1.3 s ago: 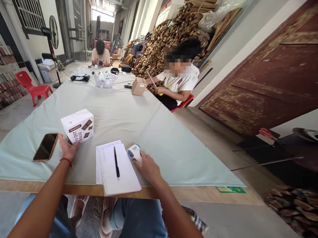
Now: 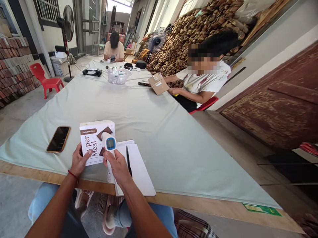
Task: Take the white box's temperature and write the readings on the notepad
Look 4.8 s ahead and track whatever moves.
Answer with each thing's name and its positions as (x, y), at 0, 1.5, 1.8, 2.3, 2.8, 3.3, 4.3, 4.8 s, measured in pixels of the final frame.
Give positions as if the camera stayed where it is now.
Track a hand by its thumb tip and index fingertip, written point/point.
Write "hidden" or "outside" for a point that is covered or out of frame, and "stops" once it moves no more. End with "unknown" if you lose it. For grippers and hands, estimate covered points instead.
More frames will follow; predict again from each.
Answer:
white Super Meal box: (97, 141) (93, 120) (97, 124) stops
white and blue infrared thermometer: (110, 151) (167, 172) (156, 160) (155, 163) stops
black pen: (128, 161) (128, 161) (128, 161) (128, 161) (142, 166) (136, 165) stops
left hand: (92, 150)/(88, 144) (93, 136)/(80, 129) (105, 150)/(102, 147) (116, 164)/(114, 151) stops
right hand: (105, 151)/(105, 157) (163, 174)/(157, 170) (153, 165)/(154, 158) (132, 156)/(132, 154) (133, 156)/(129, 151) (129, 157)/(122, 152) (122, 162)/(121, 164) (122, 162)/(121, 164)

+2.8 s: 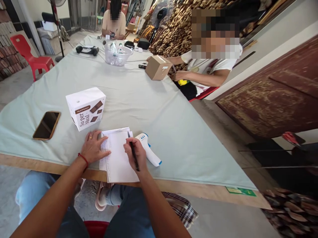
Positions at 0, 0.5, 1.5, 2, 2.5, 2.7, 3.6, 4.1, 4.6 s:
black pen: (134, 153) (128, 153) stops
right hand: (126, 144)/(122, 138) (122, 144)/(115, 139) (114, 149)/(113, 151) stops

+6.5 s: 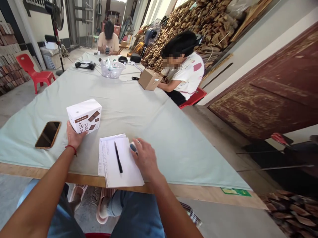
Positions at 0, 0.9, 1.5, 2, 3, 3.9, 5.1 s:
white Super Meal box: (85, 117) (91, 138) (91, 138) (91, 139) (83, 118) (86, 119) (86, 119)
white and blue infrared thermometer: (135, 149) (104, 165) (103, 165) (103, 165) (161, 165) (156, 158) (145, 154)
left hand: (88, 131)/(74, 121) (85, 147)/(84, 140) (85, 147)/(84, 141) (85, 147)/(84, 141) (82, 133)/(68, 130) (106, 158)/(102, 142) (109, 161)/(104, 144)
right hand: (133, 151)/(133, 141) (100, 164)/(99, 171) (99, 164)/(98, 171) (98, 164)/(97, 169) (153, 164)/(147, 169) (149, 157)/(145, 159) (117, 150)/(112, 147)

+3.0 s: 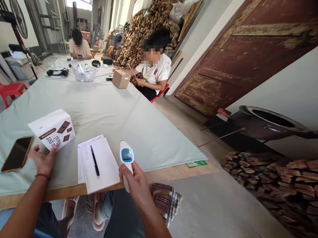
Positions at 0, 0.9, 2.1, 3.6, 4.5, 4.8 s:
white and blue infrared thermometer: (127, 163) (125, 157) (122, 153) stops
black pen: (95, 161) (95, 161) (98, 161) (103, 159) stops
left hand: (57, 146)/(41, 146) (86, 166)/(81, 151) (90, 169)/(83, 153) (88, 167)/(86, 156) stops
right hand: (121, 163)/(120, 168) (120, 157)/(118, 159) (95, 156)/(90, 154) (91, 162)/(93, 163) stops

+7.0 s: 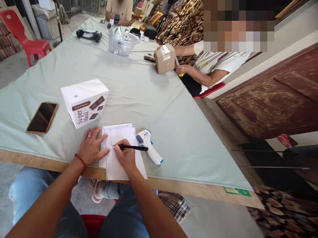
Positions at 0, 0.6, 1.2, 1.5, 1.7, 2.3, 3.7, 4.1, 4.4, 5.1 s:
white Super Meal box: (85, 103) (85, 103) (85, 103) (81, 102) (83, 110) (88, 120) (88, 120) (88, 120) (81, 115) (75, 106)
white and blue infrared thermometer: (150, 146) (150, 146) (145, 142) (144, 141) (150, 150) (103, 150) (101, 151) (102, 151) (132, 151) (166, 155)
black pen: (131, 147) (138, 150) (119, 145) stops
left hand: (107, 149)/(107, 137) (107, 149)/(106, 136) (83, 130)/(74, 127) (84, 117)/(68, 106) (79, 118)/(72, 115) (79, 128)/(79, 120) (80, 128)/(80, 120) (80, 128)/(78, 120) (75, 125)/(69, 119) (76, 127)/(62, 123)
right hand: (117, 146)/(117, 147) (122, 143)/(121, 144) (141, 144)/(151, 136) (140, 144)/(141, 141) (136, 151)/(135, 147) (97, 146)/(98, 154) (94, 147)/(95, 156) (95, 148)/(96, 155) (122, 148)/(120, 155) (154, 151)/(148, 153)

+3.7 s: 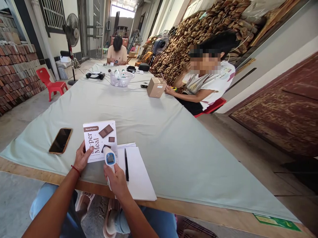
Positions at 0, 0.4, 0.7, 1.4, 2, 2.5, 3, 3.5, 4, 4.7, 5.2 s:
white Super Meal box: (100, 140) (100, 140) (95, 137) (91, 130) stops
white and blue infrared thermometer: (110, 165) (111, 165) (136, 166) (167, 170) (154, 159) (157, 164) stops
black pen: (126, 165) (126, 165) (126, 165) (126, 165) (126, 165) (126, 165) (133, 165) (141, 168) (137, 169) stops
left hand: (94, 147)/(93, 141) (94, 147)/(91, 141) (90, 145)/(84, 140) (90, 146)/(79, 143) (112, 153)/(113, 150) (112, 155)/(113, 152) (114, 166)/(117, 157) (116, 168)/(117, 157) stops
right hand: (105, 164)/(106, 173) (106, 164)/(107, 171) (128, 164)/(128, 172) (157, 168)/(154, 170) (153, 165)/(157, 158) (130, 161)/(131, 157) (131, 162)/(130, 157) (125, 166)/(125, 166) (123, 167)/(123, 169) stops

